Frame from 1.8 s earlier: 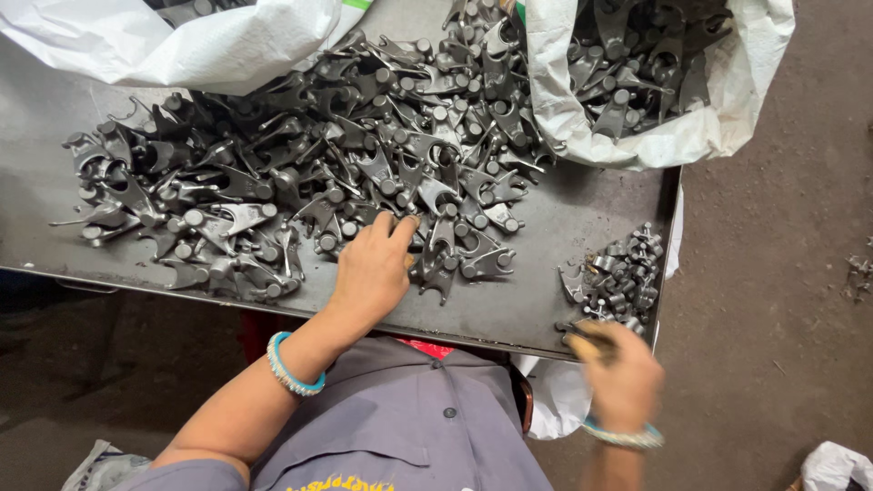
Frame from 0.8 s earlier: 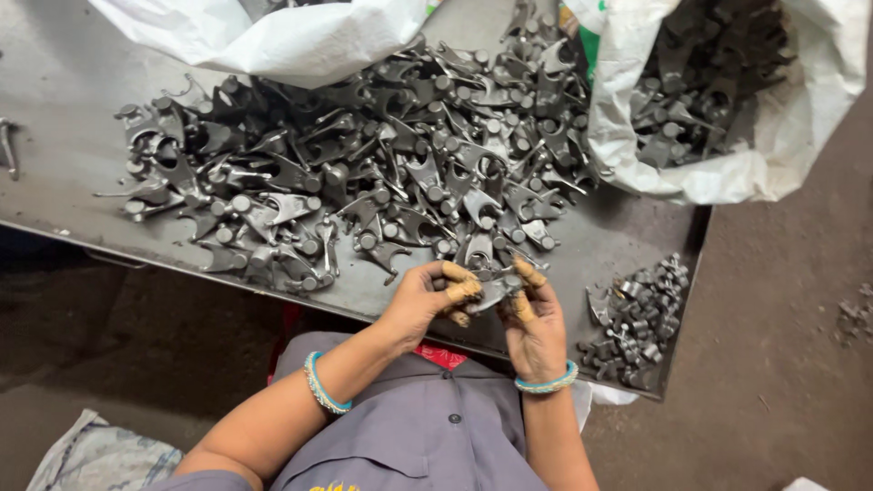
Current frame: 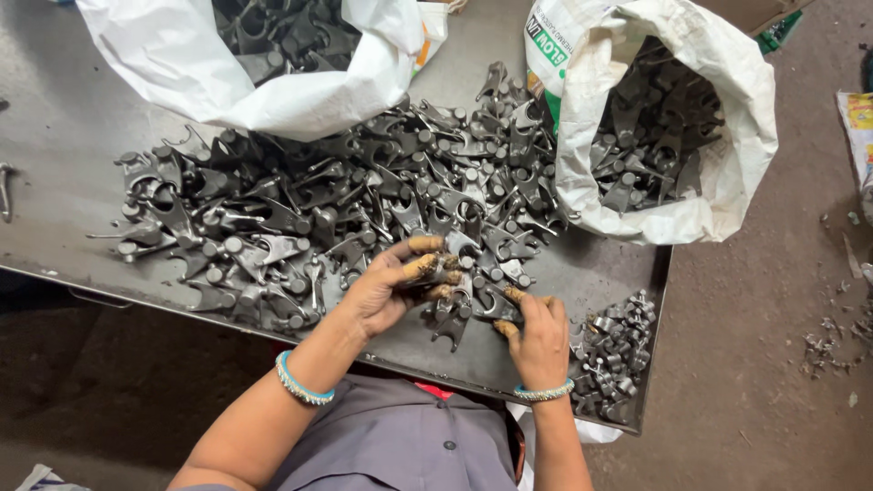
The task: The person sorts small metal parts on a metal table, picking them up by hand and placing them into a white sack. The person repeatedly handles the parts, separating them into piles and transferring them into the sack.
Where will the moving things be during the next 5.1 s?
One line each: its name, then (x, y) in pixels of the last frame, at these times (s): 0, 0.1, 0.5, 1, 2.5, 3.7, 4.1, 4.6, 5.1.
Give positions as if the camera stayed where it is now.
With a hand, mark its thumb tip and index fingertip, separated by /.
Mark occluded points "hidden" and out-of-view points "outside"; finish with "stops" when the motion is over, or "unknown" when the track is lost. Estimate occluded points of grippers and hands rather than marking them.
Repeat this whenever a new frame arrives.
grey metal shift fork: (498, 306) (497, 314) (521, 283) (449, 270) hidden hidden hidden hidden hidden
bunch of metal shift forks: hidden hidden hidden hidden (449, 289) (416, 282) stops
grey metal shift fork: hidden hidden hidden hidden hidden (511, 317) (520, 310) (518, 300) (555, 365)
left hand: (425, 259)/(440, 241) (426, 257)/(430, 214) (411, 234)/(439, 218) (431, 225)/(470, 236) (426, 248)/(476, 252) (387, 244)/(433, 244) stops
right hand: (503, 326)/(514, 299) (503, 325)/(516, 307) (546, 288)/(532, 279) (524, 270)/(538, 255) (549, 283)/(534, 280) (523, 319)/(530, 294) (539, 311)/(538, 280) (549, 283)/(547, 287) (543, 341)/(569, 341)

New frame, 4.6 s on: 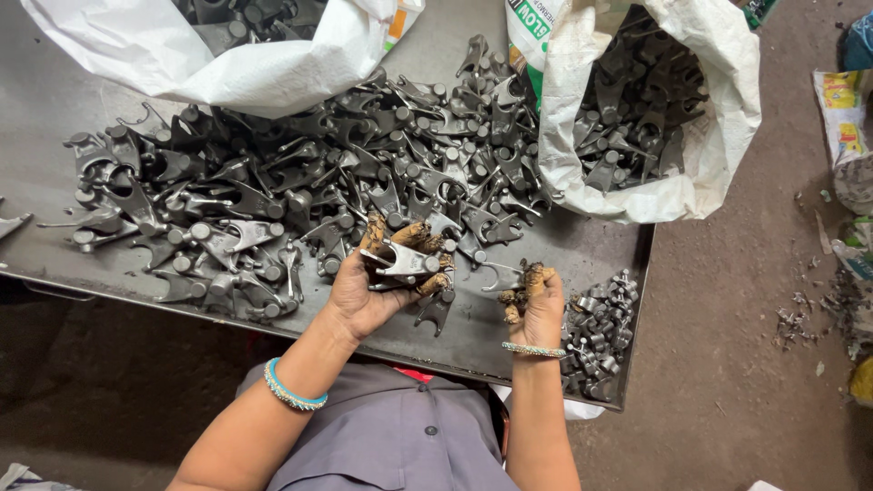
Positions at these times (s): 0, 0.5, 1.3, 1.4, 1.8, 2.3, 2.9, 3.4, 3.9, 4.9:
bunch of metal shift forks: (404, 265) (405, 262) (400, 270) (396, 271) (406, 266) (390, 265) (389, 276) (397, 279) (420, 288) (424, 281)
grey metal shift fork: (506, 280) (544, 344) hidden hidden hidden hidden hidden hidden hidden hidden
grey metal shift fork: hidden hidden hidden (480, 256) (507, 300) (500, 307) hidden hidden hidden hidden
grey metal shift fork: hidden hidden hidden hidden (495, 254) (495, 254) (495, 254) (497, 253) (509, 274) (435, 276)
left hand: (372, 225)/(423, 225) (373, 222)/(420, 224) (372, 227)/(420, 225) (367, 227)/(418, 225) (377, 221)/(427, 222) (356, 223)/(412, 222) (361, 236)/(408, 234) (376, 237)/(423, 235) (415, 255)/(455, 244) (408, 236)/(449, 241)
right hand: (537, 262)/(535, 266) (532, 320)/(558, 319) (471, 274)/(489, 253) (462, 260)/(482, 248) (479, 290)/(498, 280) (490, 321)/(510, 308) (612, 385)/(629, 380) (483, 260)/(501, 232) (526, 262)/(522, 243) (479, 281)/(485, 272)

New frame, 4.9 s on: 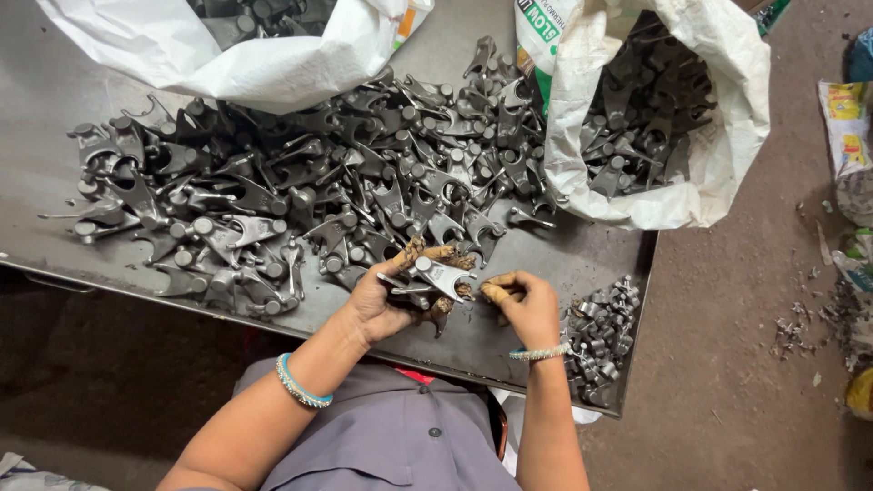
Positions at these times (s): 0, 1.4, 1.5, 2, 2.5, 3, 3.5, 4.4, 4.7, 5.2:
grey metal shift fork: hidden (477, 224) (477, 224) (482, 228) (501, 291) (487, 290) (520, 279) (553, 213) (549, 243) (495, 272)
left hand: (417, 236)/(457, 242) (404, 242)/(444, 247) (405, 244)/(449, 246) (415, 252)/(461, 255) (416, 252)/(457, 257) (404, 251)/(448, 250) (407, 245)/(449, 242) outside/(726, 2) (568, 186)/(573, 177) (449, 263)/(461, 249)
right hand: (485, 283)/(491, 274) (597, 444)/(601, 434) (612, 469)/(614, 458) (480, 222)/(500, 204) (481, 303)/(495, 292) (492, 300)/(502, 263) (531, 284)/(519, 268) (512, 229)/(533, 208) (526, 256)/(546, 246) (522, 279)/(500, 266)

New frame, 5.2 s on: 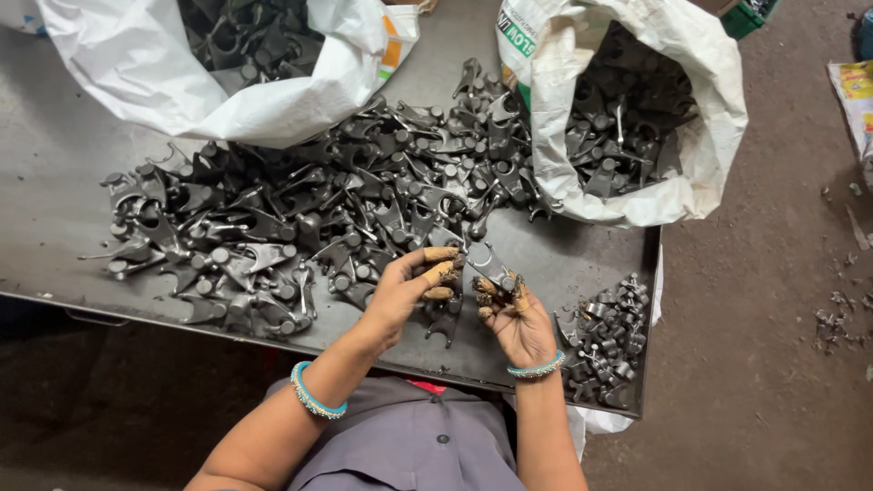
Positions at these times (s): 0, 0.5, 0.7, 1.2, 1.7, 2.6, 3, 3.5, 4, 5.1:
grey metal shift fork: (492, 270) (489, 282) (557, 355) hidden hidden hidden hidden hidden hidden hidden
grey metal shift fork: (442, 325) (442, 325) (442, 325) (442, 325) (449, 309) (482, 292) (476, 297) (429, 309) (451, 313) hidden
grey metal shift fork: hidden hidden hidden hidden hidden hidden hidden (489, 253) (516, 284) (420, 267)
left hand: (446, 265)/(458, 251) (441, 275)/(453, 266) (430, 282)/(433, 263) (400, 324)/(396, 280) (419, 303)/(408, 261) (460, 277)/(464, 280) (455, 271)/(461, 280) (461, 303)/(439, 277) (490, 317)/(473, 281) (412, 236)/(433, 228)
right hand: (519, 275)/(497, 265) (525, 283)/(498, 286) (541, 363)/(548, 359) (614, 423)/(630, 419) (444, 321)/(465, 296) (503, 297)/(500, 270) (497, 296)/(491, 290) (474, 268)/(492, 236) (535, 286)/(549, 260) (551, 297)/(539, 276)

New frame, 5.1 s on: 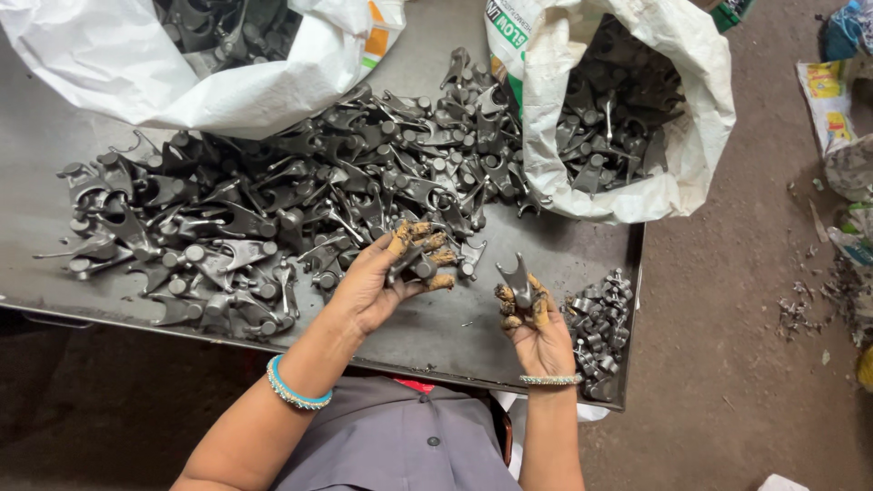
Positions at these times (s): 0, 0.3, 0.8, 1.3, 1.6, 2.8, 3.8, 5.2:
grey metal shift fork: (409, 265) (431, 282) (429, 282) (420, 279) (406, 278) (427, 311) hidden hidden
grey metal shift fork: (517, 281) (499, 270) (494, 265) (570, 351) (614, 457) hidden hidden hidden
grey metal shift fork: (469, 258) (469, 258) (469, 258) (469, 258) (469, 258) (512, 293) (431, 298) hidden
grey metal shift fork: hidden hidden hidden hidden hidden hidden (504, 264) (440, 293)
left hand: (402, 233)/(422, 224) (423, 250)/(442, 242) (421, 252)/(437, 244) (412, 249)/(437, 244) (397, 248)/(421, 239) (430, 277)/(446, 272) (425, 265)/(449, 262) (421, 275)/(449, 268)
right hand: (540, 294)/(528, 273) (535, 280)/(515, 260) (531, 271)/(516, 258) (573, 360)/(574, 348) (613, 466)/(628, 457) (546, 286)/(522, 278) (506, 270)/(521, 249) (475, 280)/(515, 255)

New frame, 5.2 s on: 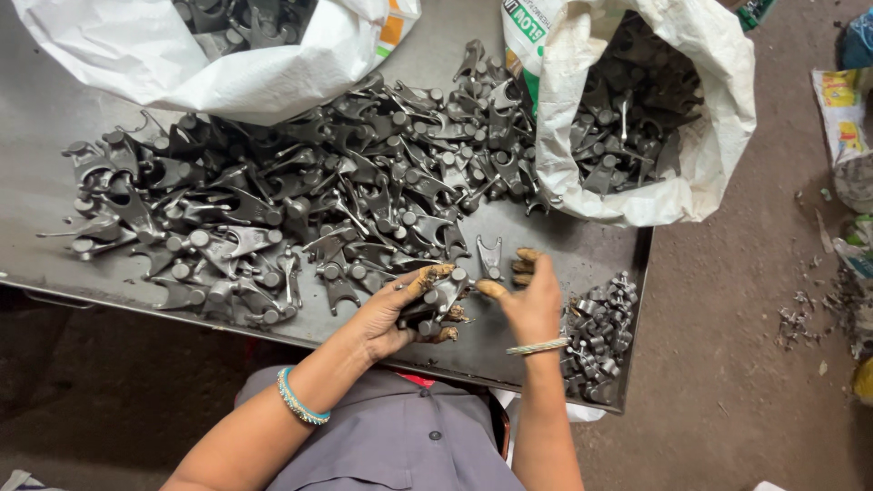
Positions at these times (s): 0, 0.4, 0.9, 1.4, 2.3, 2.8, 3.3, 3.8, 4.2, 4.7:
grey metal shift fork: (445, 289) (443, 291) (609, 162) hidden hidden hidden hidden hidden hidden hidden
grey metal shift fork: (490, 256) (502, 264) (649, 172) hidden hidden hidden hidden hidden hidden hidden
grey metal shift fork: hidden hidden hidden (468, 235) (507, 288) (502, 299) (479, 294) (462, 284) (462, 284) hidden
grey metal shift fork: hidden hidden hidden hidden hidden hidden (488, 259) (488, 270) (493, 292) (504, 303)
left hand: (427, 271)/(455, 264) (426, 271)/(452, 264) (595, 110)/(623, 113) (458, 244)/(457, 213) (431, 265)/(414, 212) (478, 272)/(480, 256) (457, 259)/(466, 267) (422, 289)/(397, 236) (418, 282)/(400, 243) (456, 281)/(461, 266)
right hand: (480, 277)/(522, 253) (526, 254)/(519, 251) (669, 170)/(664, 166) (461, 251)/(475, 219) (525, 291)/(546, 260) (518, 304)/(534, 265) (490, 299)/(488, 291) (491, 285)/(492, 256) (482, 306)/(498, 275) (530, 306)/(531, 269)

